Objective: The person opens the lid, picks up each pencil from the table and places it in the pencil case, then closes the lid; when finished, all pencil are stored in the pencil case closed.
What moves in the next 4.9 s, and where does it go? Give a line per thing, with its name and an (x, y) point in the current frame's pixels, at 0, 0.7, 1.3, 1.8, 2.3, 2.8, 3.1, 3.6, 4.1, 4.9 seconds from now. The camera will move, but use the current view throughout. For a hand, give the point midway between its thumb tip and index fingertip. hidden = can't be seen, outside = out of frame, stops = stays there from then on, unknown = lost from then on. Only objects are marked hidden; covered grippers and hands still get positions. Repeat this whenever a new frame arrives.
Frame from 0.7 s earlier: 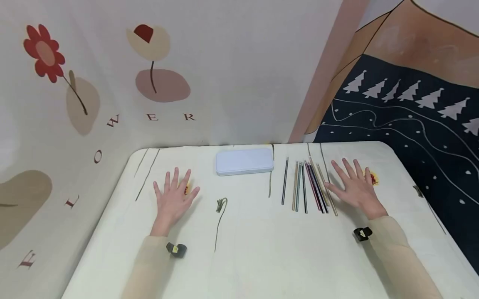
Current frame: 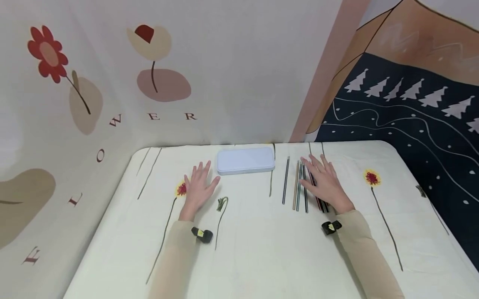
left hand: (207, 169) (218, 161) (221, 164) stops
right hand: (295, 169) (259, 167) (244, 167) (242, 167) (241, 166) (241, 165) (242, 164) (240, 165) (240, 165) (244, 163)

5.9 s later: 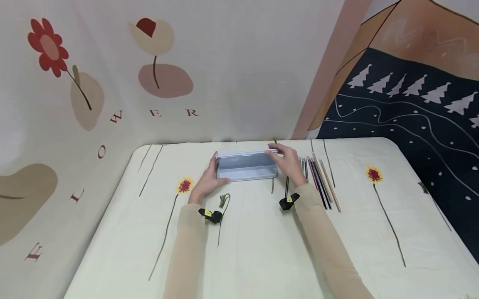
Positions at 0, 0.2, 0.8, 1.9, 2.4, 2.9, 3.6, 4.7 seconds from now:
light blue pencil case: (247, 166) (247, 165) (247, 160) stops
right hand: (261, 148) (261, 145) (259, 135) (273, 144) (286, 157) (303, 163) (325, 175) (322, 179)

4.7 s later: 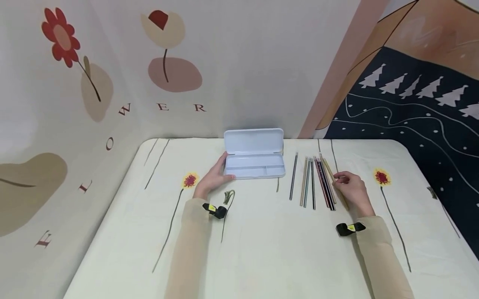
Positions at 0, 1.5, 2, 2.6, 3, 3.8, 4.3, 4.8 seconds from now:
pale wooden pencil: (336, 184) (313, 170) (302, 169) (288, 168) (275, 164) (258, 158) (254, 163) (254, 166)
right hand: (329, 180) (309, 171) (299, 170) (284, 168) (272, 164) (252, 158) (249, 162) (250, 163)

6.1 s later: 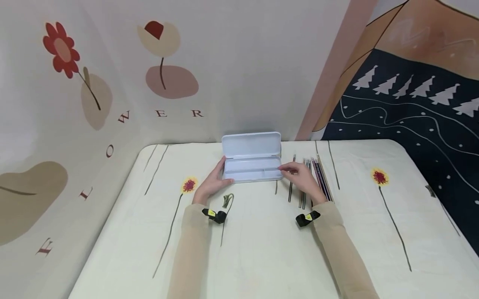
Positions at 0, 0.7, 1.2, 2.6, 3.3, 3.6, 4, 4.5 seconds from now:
yellow-tan pencil: (326, 180) hidden hidden (325, 178) (327, 176) (328, 174) (328, 171) (325, 171)
right hand: (274, 170) (293, 173) (312, 173) (320, 175) (323, 173) stops

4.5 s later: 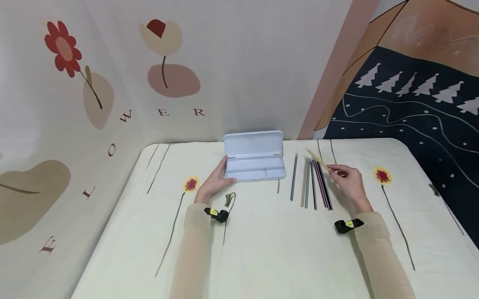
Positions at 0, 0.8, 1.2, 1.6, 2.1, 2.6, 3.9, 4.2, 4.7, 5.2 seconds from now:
yellow-tan pencil: (328, 169) (313, 168) (304, 166) (293, 165) (277, 166) (265, 165) (255, 161) stops
right hand: (324, 169) (311, 168) (302, 167) (291, 167) (274, 166) (261, 165) (260, 163) (265, 164) (276, 165) (291, 167)

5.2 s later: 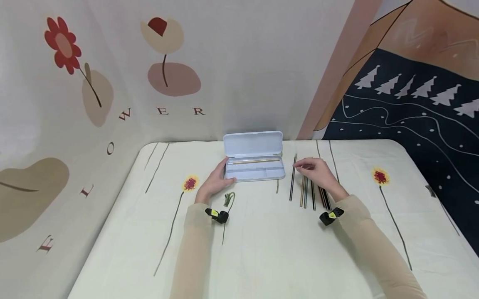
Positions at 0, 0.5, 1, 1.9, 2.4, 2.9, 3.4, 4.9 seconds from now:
dark pencil: (324, 187) (324, 187) (324, 187) (323, 185) (323, 184) (326, 184) (320, 181) (287, 172)
right hand: (290, 167) (305, 172) (316, 179) (318, 177) (316, 176) (316, 178) (312, 179) (279, 172)

